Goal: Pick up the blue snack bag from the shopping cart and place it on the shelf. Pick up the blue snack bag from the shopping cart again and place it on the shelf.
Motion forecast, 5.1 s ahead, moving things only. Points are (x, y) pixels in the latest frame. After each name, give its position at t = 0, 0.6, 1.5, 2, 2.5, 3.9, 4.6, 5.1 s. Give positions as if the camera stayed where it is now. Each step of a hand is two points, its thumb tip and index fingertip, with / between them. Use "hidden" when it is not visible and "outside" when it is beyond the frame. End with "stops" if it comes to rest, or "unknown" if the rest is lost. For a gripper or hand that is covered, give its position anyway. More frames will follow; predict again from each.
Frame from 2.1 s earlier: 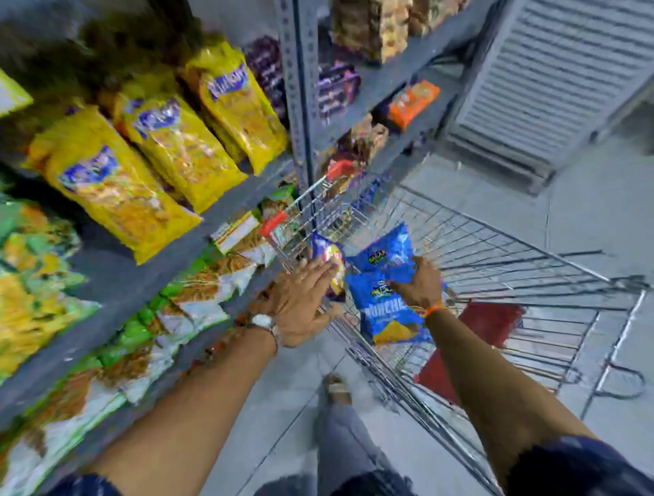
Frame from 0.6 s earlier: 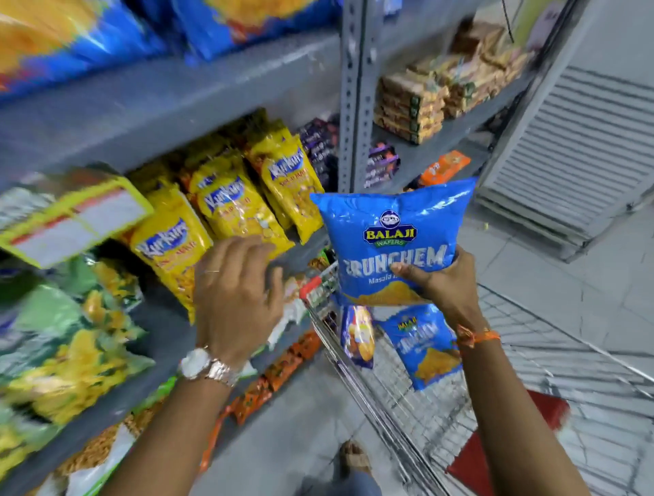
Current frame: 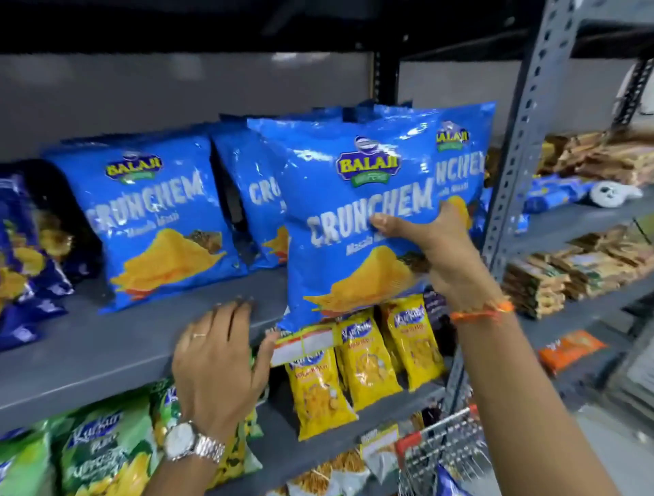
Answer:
blue Balaji Crunchem snack bag: (358, 217) (302, 203) hidden hidden hidden hidden (306, 222) (306, 222)
blue Balaji Crunchem snack bag: outside outside outside outside outside (267, 228) (175, 231) (175, 244)
left hand: (269, 329)/(243, 306) (272, 331)/(243, 306) (457, 465)/(447, 427) outside outside (114, 378)/(101, 352) (111, 388)/(100, 353) (176, 394)/(172, 366)
right hand: (375, 226)/(385, 208) (318, 208)/(321, 194) (540, 466)/(550, 452) outside outside (264, 252)/(282, 226) (142, 243)/(178, 228) (327, 303)/(347, 270)

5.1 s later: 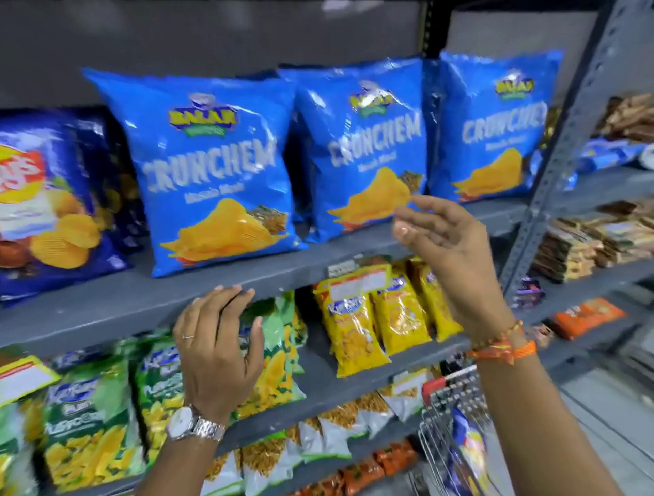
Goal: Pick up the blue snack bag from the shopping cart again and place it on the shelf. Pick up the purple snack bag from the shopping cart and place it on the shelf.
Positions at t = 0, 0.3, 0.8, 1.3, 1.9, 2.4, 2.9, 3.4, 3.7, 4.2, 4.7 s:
purple Lay's chips bag: (468, 453) (468, 453) (468, 453) (467, 452) (495, 420) (475, 310) (133, 207) outside outside outside outside
left hand: (252, 315)/(246, 292) (412, 378)/(416, 360) (484, 480)/(481, 460) (483, 478)/(476, 470) (483, 459)/(479, 449) (192, 418)/(195, 372) (78, 355)/(35, 309) (12, 385)/(15, 355) outside outside outside
right hand: (398, 231)/(411, 205) (524, 318)/(537, 316) (495, 461)/(508, 460) (468, 457)/(479, 462) (500, 427)/(509, 421) (483, 325)/(498, 314) (146, 234)/(189, 200) outside/(36, 200) outside/(60, 215) outside/(47, 210) outside/(35, 191)

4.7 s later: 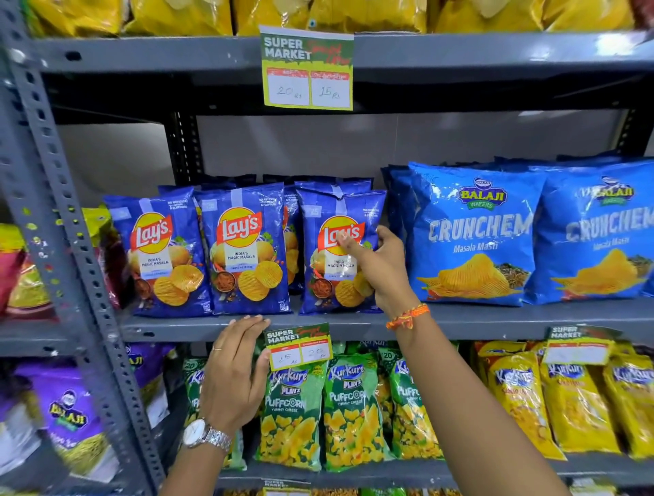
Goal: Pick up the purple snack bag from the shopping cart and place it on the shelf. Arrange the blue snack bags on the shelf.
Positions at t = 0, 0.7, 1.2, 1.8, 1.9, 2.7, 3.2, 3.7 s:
blue Balaji Crunchem snack bag: (597, 231) (597, 231) (597, 231) (597, 231) (597, 231) (586, 238) (595, 244) (644, 234)
left hand: (263, 344)/(265, 320) (333, 373)/(327, 339) (428, 353)/(416, 320) (427, 350)/(413, 320) (430, 347)/(415, 320) (472, 341)/(444, 320) (466, 340)/(442, 318) (474, 343)/(451, 318)
right hand: (336, 237)/(360, 230) (459, 263)/(500, 250) (494, 258)/(500, 246) (491, 259)/(489, 245) (493, 257)/(494, 244) (626, 268)/(628, 254) (631, 267)/(640, 259) (539, 235)/(546, 224)

